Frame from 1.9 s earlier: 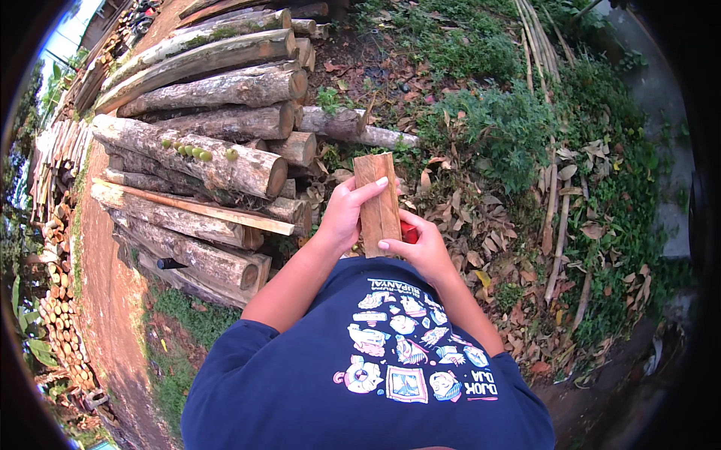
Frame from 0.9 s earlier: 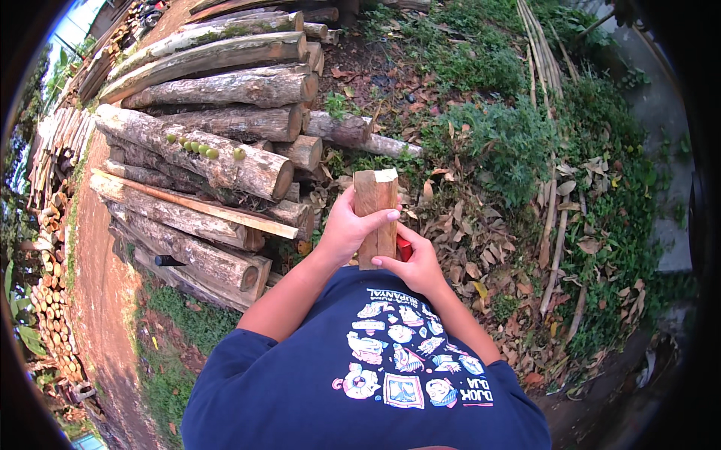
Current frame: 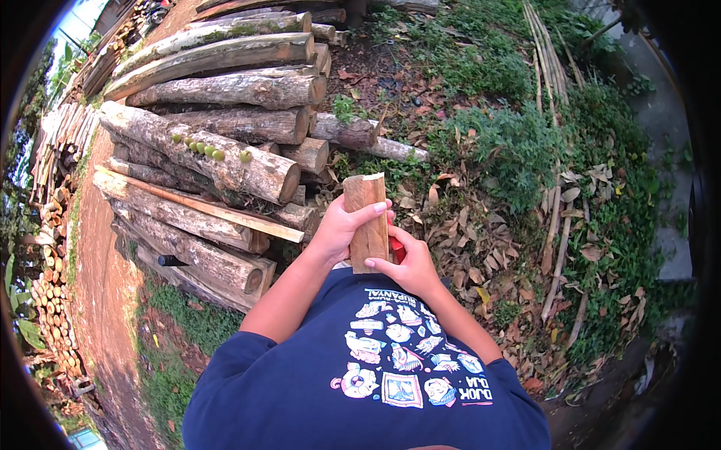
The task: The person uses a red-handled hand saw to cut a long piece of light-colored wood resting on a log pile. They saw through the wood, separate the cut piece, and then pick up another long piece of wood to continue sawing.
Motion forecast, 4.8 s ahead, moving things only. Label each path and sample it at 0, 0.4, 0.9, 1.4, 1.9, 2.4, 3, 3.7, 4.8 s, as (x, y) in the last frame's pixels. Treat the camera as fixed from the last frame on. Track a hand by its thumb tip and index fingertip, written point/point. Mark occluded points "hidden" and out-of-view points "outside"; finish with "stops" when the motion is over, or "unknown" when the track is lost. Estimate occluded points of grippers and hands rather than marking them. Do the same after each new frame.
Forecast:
red-handled hand saw: (395, 244) (406, 239) (431, 206) (397, 200) (388, 206) (345, 185) hidden hidden (319, 223)
short wooden block: (359, 225) (361, 210) (388, 233) (374, 225) (350, 199) (331, 177) (319, 185) (302, 183) (302, 242)
short wooden block: (377, 223) (380, 203) (408, 229) (396, 222) (369, 193) (340, 166) (316, 178) (298, 177) (295, 237)
left hand: (381, 205)/(381, 197) (391, 215)/(375, 192) (397, 243)/(389, 217) (386, 237)/(381, 209) (366, 213)/(349, 188) (333, 194)/(323, 173) (144, 204)/(130, 180) (77, 158)/(64, 157) (317, 256)/(294, 255)
right hand: (368, 263)/(378, 232) (388, 246)/(390, 221) (416, 216)/(419, 228) (409, 207)/(402, 213) (371, 206)/(375, 196) (319, 184)/(334, 170) (326, 168)/(335, 168) (310, 164)/(317, 166) (302, 240)/(306, 230)

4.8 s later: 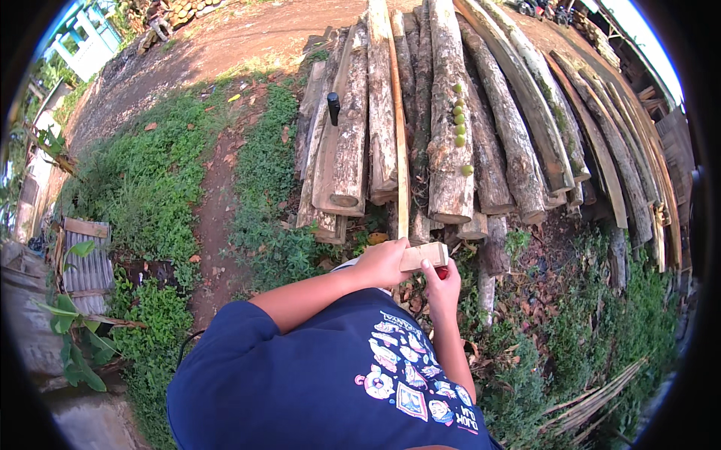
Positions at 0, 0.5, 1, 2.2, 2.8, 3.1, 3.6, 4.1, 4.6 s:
red-handled hand saw: (442, 271) (402, 308) hidden hidden hidden hidden (268, 83) (300, 51) (335, 54)
short wooden block: (419, 259) (265, 301) (228, 339) (182, 298) (167, 193) (166, 142) (199, 100) (233, 68) (263, 43)
short wooden block: (422, 251) (272, 302) (233, 338) hidden hidden (168, 144) hidden hidden hidden
left hand: (408, 275)/(403, 252) (269, 313)/(257, 308) (240, 351)/(233, 353) (187, 295)/(186, 303) (168, 195)/(167, 200) (167, 146)/(164, 148) unknown
right hand: (424, 261)/(430, 260) (411, 294)/(405, 298) (394, 317)/(398, 323) (267, 232)/(270, 234) (228, 149)/(229, 154) (239, 210)/(239, 215) (268, 85)/(269, 86) (296, 58)/(296, 58) (332, 58)/(331, 58)

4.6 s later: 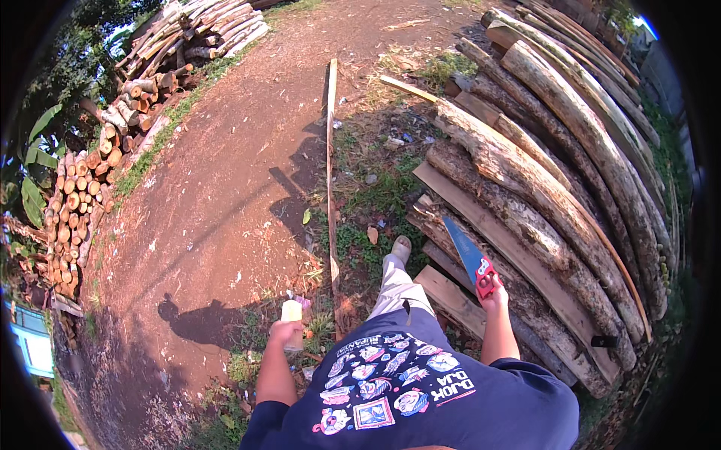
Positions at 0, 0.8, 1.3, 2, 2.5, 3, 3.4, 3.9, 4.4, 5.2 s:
red-handled hand saw: (471, 256) (454, 221) (454, 170) stops
short wooden block: (292, 323) (295, 221) (402, 144) (402, 261) (403, 276) (405, 291) (383, 303) (379, 272) (397, 257) (478, 177)
short wooden block: hidden (304, 222) (409, 149) (409, 256) (411, 271) (412, 286) (391, 300) (386, 270) (406, 253) (479, 171)
long light-colored wooden strip: (552, 186) (552, 186) (552, 186) (493, 165) (492, 154) (489, 150) (485, 150) (497, 156) stops
left hand: (300, 329)/(293, 331) (307, 227)/(296, 229) (404, 150)/(408, 154) (380, 99)/(382, 108) (381, 86)/(381, 95) (383, 77)/(381, 91) (384, 75)/(382, 89) (373, 70)/(378, 92) (366, 80)/(370, 94) (338, 136)/(333, 145)
right hand: (495, 273)/(488, 273) (474, 238)/(483, 248) (408, 137)/(411, 143) (419, 255)/(416, 262) (376, 293)/(369, 291) (420, 283)/(417, 284) (399, 289)/(393, 287) (392, 265)/(381, 256) (419, 247)/(418, 260) (488, 167)/(491, 175)

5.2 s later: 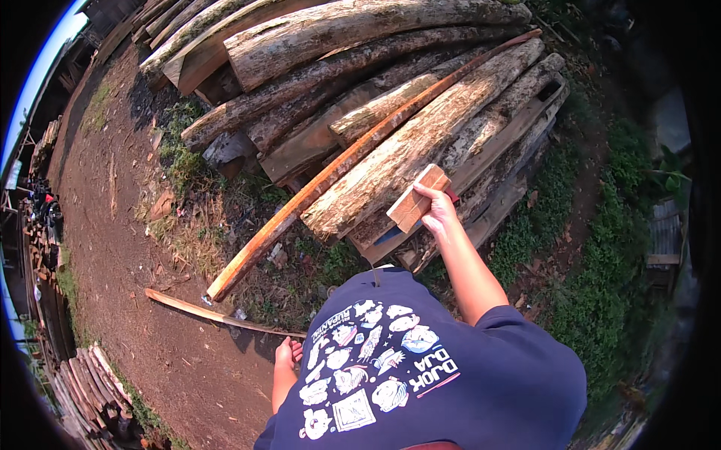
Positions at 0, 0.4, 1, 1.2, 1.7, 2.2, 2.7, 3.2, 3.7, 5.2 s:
short wooden block: (420, 200) (420, 181) (362, 207) (361, 213) (349, 226) (346, 228) (345, 229) (340, 235) (310, 279) (310, 347)
short wooden block: (412, 195) (403, 180) (366, 214) (363, 220) (355, 231) (354, 231) (350, 233) (342, 237) (389, 186) (402, 77)
left hand: (286, 334)/(295, 339) (305, 331)/(313, 338) (367, 235)/(360, 225) (365, 242)/(358, 230) (358, 252)/(348, 240) (358, 251)/(347, 239) (356, 255)/(342, 239) (343, 262)/(339, 250) (323, 299)/(311, 299) (318, 356)/(315, 360)
right hand: (414, 183)/(416, 179) (403, 167)/(402, 163) (343, 182)/(340, 192) (342, 186)/(338, 197) (332, 198)/(329, 203) (329, 199)/(327, 204) (328, 204)/(325, 207) (335, 249)/(333, 240) (383, 181)/(383, 185) (372, 232)/(369, 210)

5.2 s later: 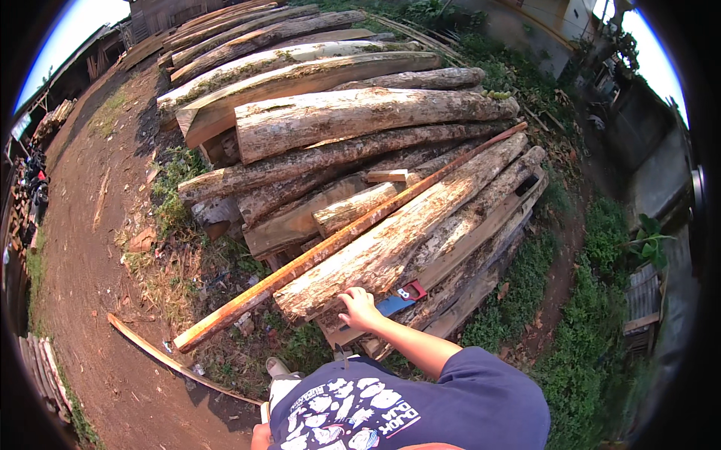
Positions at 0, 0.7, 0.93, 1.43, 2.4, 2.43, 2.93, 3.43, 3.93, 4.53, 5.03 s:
red-handled hand saw: (395, 303) (395, 303) (395, 303) (395, 303) (395, 303) (395, 303) (395, 307) (398, 314) (350, 348) (262, 375) (239, 383)
short wooden block: (266, 414) (172, 363) (160, 323) (202, 317) (194, 330) stops
long light-colored wooden strip: (366, 220) (366, 220) (366, 220) (366, 220) (366, 220) (366, 220) (366, 220) (366, 220) (366, 220) (366, 220) (353, 242)
left hand: (273, 424)/(269, 428) (194, 369)/(188, 366) (181, 336)/(165, 322) (208, 333)/(204, 319) (190, 353)/(161, 334) (189, 358)/(161, 341) outside outside (231, 434)/(231, 435) (196, 347)/(192, 330) (217, 340)/(200, 321)
right hand: (339, 318)/(338, 297) (311, 353)/(317, 346) (346, 364)/(359, 361) (339, 390)/(347, 400) (352, 349)/(356, 353) (356, 347)/(361, 351) (420, 298)/(430, 293) (426, 295)/(435, 295) (390, 356)/(388, 354) (306, 383)/(305, 357) (308, 417)/(324, 390)

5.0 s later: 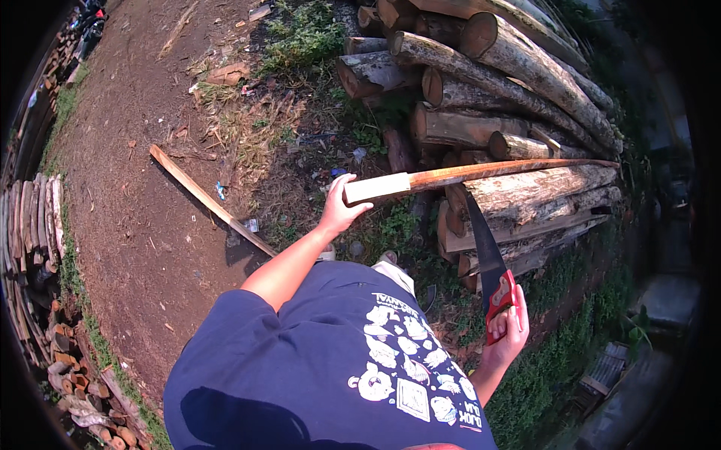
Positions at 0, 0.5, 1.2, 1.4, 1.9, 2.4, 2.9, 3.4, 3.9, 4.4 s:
red-handled hand saw: (490, 264) (459, 212) (449, 213) (447, 214) (447, 217) (470, 231) (493, 218) (429, 166) (453, 203) (457, 186)
short wooden block: (376, 188) (375, 187) (374, 186) (372, 186) (389, 184) stops
long light-colored wooden strip: (490, 170) (492, 169) (486, 170) (485, 169) (498, 169) (477, 169) (470, 171) (479, 169) stops
left hand: (367, 204)/(353, 177) (356, 204)/(352, 183) (356, 203)/(350, 184) (356, 202)/(348, 185) (377, 193)/(364, 157) (365, 191)/(365, 177) (358, 192)/(355, 181) (366, 194)/(360, 185) stops
right hand: (512, 307)/(519, 287) (472, 255)/(481, 235) (463, 254)/(471, 235) (459, 254)/(468, 235) (439, 269)/(450, 248) (428, 265)/(443, 246) (435, 260)/(451, 238) (404, 207)/(410, 183) (416, 256)/(422, 226) (431, 224)/(435, 206)

